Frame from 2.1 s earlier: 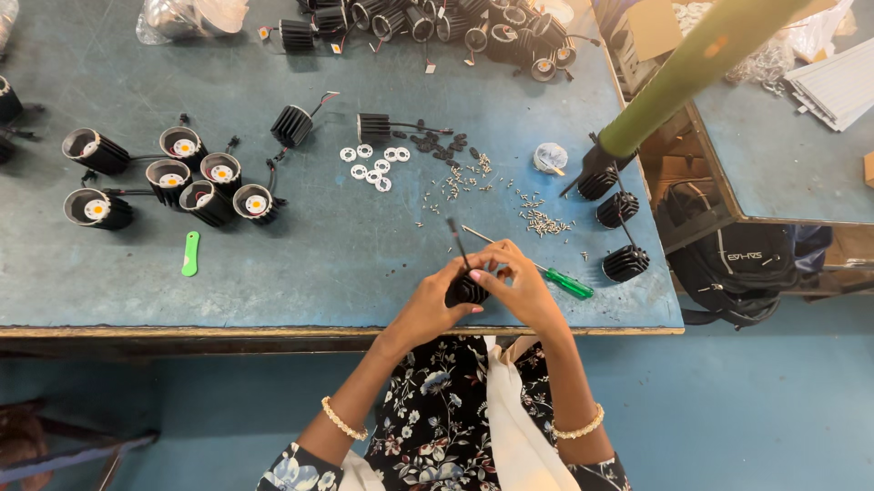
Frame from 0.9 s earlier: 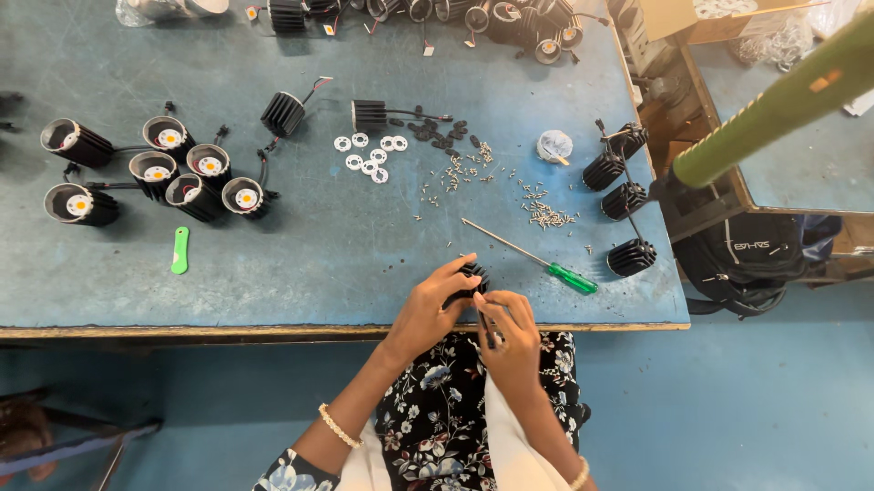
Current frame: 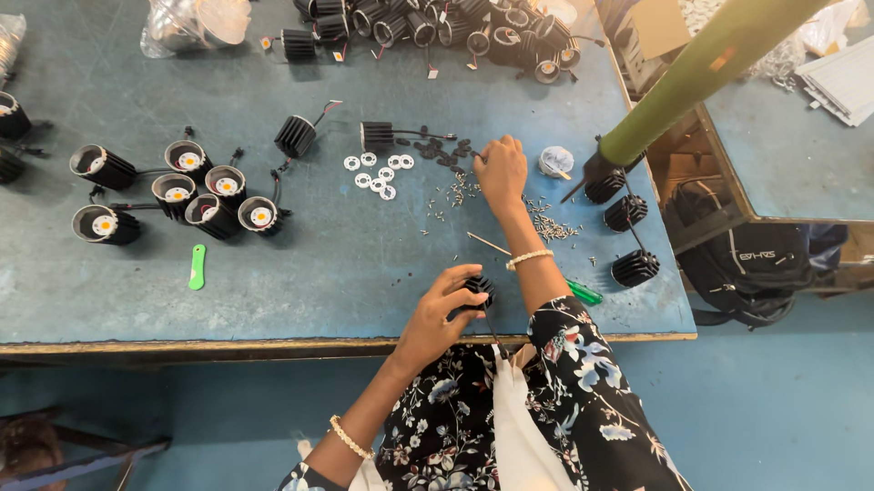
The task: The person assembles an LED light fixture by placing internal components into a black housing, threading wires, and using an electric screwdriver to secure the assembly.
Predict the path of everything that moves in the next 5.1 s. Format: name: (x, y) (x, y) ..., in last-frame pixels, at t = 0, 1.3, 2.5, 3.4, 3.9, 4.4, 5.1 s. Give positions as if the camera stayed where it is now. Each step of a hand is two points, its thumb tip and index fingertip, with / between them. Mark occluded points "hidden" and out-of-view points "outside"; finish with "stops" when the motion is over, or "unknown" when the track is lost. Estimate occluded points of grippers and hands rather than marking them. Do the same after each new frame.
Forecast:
olive green electric screwdriver: (690, 79) (690, 79) (690, 79) (690, 79) (690, 79) (690, 79) (728, 69)
small black plastic clip: (475, 154) (483, 293) (480, 292) hidden hidden hidden hidden
left hand: (480, 313)/(484, 300) (484, 312)/(485, 310) (475, 295)/(481, 287) stops
right hand: (477, 158)/(484, 158) (487, 302)/(484, 286) (485, 297)/(485, 290) (480, 187)/(486, 186) (543, 206)/(543, 200) (539, 204)/(544, 204) (549, 239)/(560, 238)

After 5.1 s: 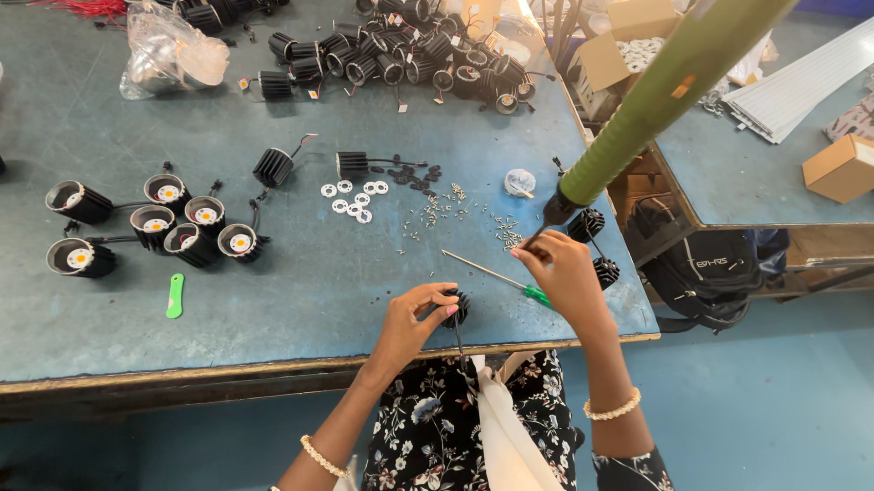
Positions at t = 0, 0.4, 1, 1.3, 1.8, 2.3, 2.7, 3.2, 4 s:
olive green electric screwdriver: (655, 98) (682, 104) (667, 119) (655, 130) (652, 142) (629, 188) (582, 214) (556, 223) (563, 225)
left hand: (452, 308)/(454, 302) (452, 308)/(453, 302) (452, 310)/(455, 302) (453, 309)/(455, 301) (459, 312)/(458, 300) (461, 311)/(464, 299) (464, 311)/(467, 299) (461, 313)/(463, 299) (473, 334)/(462, 311)
right hand: (513, 253)/(524, 252) (525, 255)/(538, 254) (522, 266)/(540, 265) (535, 286)/(551, 235) (624, 154)/(602, 150) (660, 218)/(572, 196) (597, 233)/(532, 209) (560, 248)/(515, 216) (543, 244)/(497, 226)

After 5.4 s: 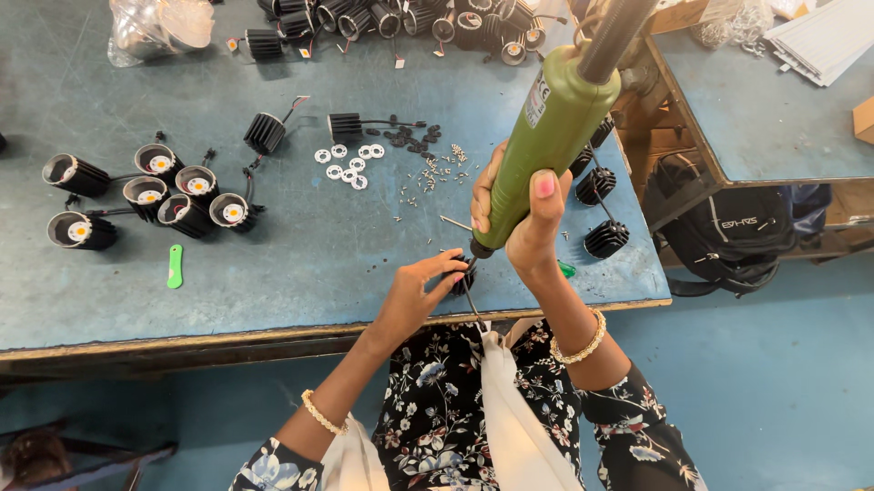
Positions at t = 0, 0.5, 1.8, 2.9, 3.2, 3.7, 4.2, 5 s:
olive green electric screwdriver: (539, 150) (536, 149) (529, 143) (550, 142) (550, 146) (560, 137) stops
left hand: (458, 279)/(461, 262) (456, 281)/(462, 265) (462, 291)/(459, 271) (461, 288)/(462, 266) (438, 290)/(463, 265) (459, 273)/(464, 261) (469, 279)/(462, 261) (463, 272)/(466, 257)
right hand: (551, 178)/(499, 173) (547, 180)/(493, 175) (536, 171)/(489, 183) (562, 161)/(504, 168) (560, 170)/(503, 175) (570, 163)/(511, 164) (569, 161)/(512, 163) (569, 168)/(514, 165)

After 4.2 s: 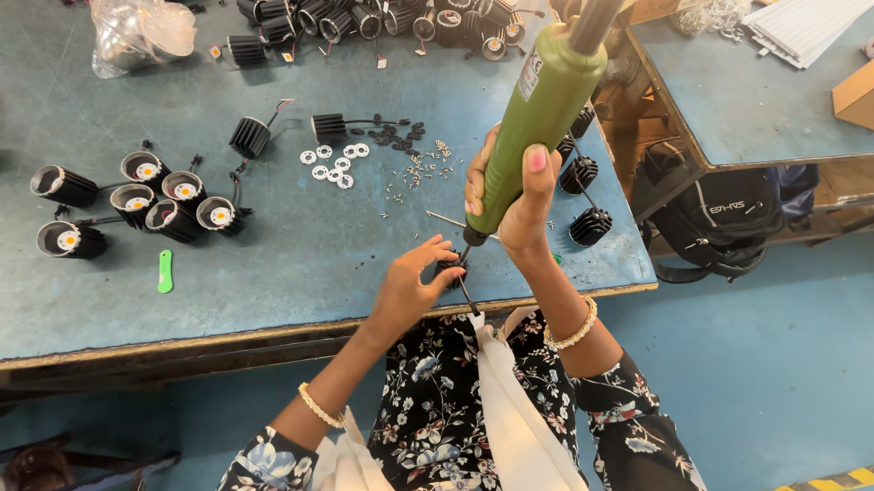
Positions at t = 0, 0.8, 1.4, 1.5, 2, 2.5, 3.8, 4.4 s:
olive green electric screwdriver: (533, 127) (530, 132) (531, 132) (530, 132) (527, 134) (513, 143) (587, 126) (550, 60)
left hand: (460, 274)/(453, 257) (454, 268)/(456, 254) (451, 271)/(455, 257) (451, 271)/(454, 257) (457, 293)/(458, 262) stops
right hand: (542, 150)/(491, 156) (542, 158)/(493, 159) (545, 157)/(495, 160) (544, 156)/(494, 159) (540, 159)/(493, 160) (532, 172)/(486, 162) (617, 155)/(552, 156) (555, 167)/(626, 114)

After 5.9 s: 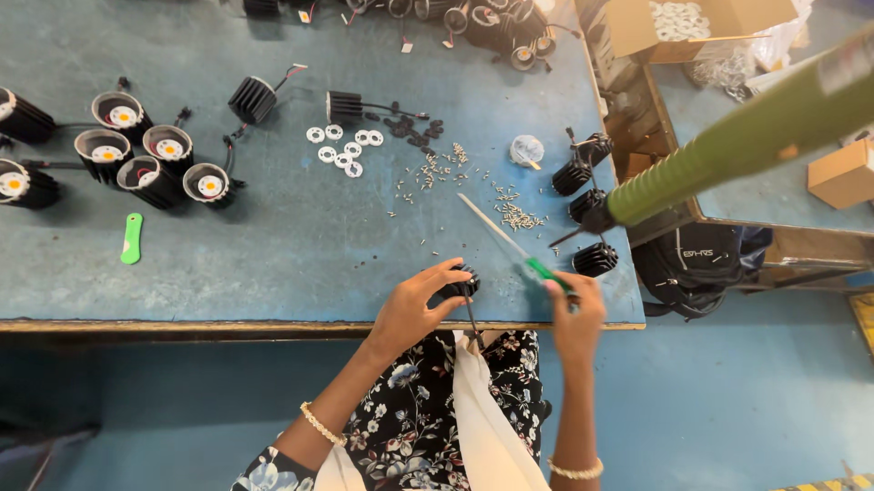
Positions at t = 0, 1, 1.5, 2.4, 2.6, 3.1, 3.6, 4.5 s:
green-handled manual screwdriver: (526, 256) (575, 284) (563, 265) (526, 251) (520, 244) (507, 249) (491, 257) (506, 243)
right hand: (550, 282)/(556, 273) (639, 297)/(652, 283) (616, 236)/(624, 255) (548, 232)/(563, 225) (546, 227)/(554, 219) (610, 196)/(617, 235) (592, 208)/(569, 256) (588, 147)/(578, 202)

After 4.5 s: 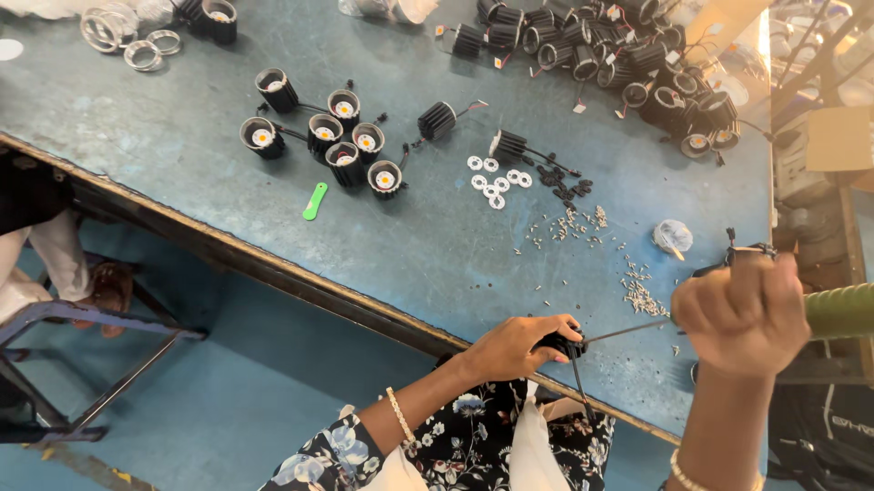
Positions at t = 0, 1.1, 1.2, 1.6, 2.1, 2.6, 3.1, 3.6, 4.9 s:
green-handled manual screwdriver: (653, 325) (658, 330) (654, 319) (642, 325) (629, 332) (664, 338) (651, 336) (635, 337) (636, 343)
right hand: (794, 259)/(753, 311) (826, 257)/(774, 315) (813, 238)/(764, 289) (740, 268)/(725, 314) (752, 309)/(697, 341) (802, 316)/(734, 337) (802, 297)/(748, 323) (768, 282)/(714, 329) (697, 382)/(695, 384)

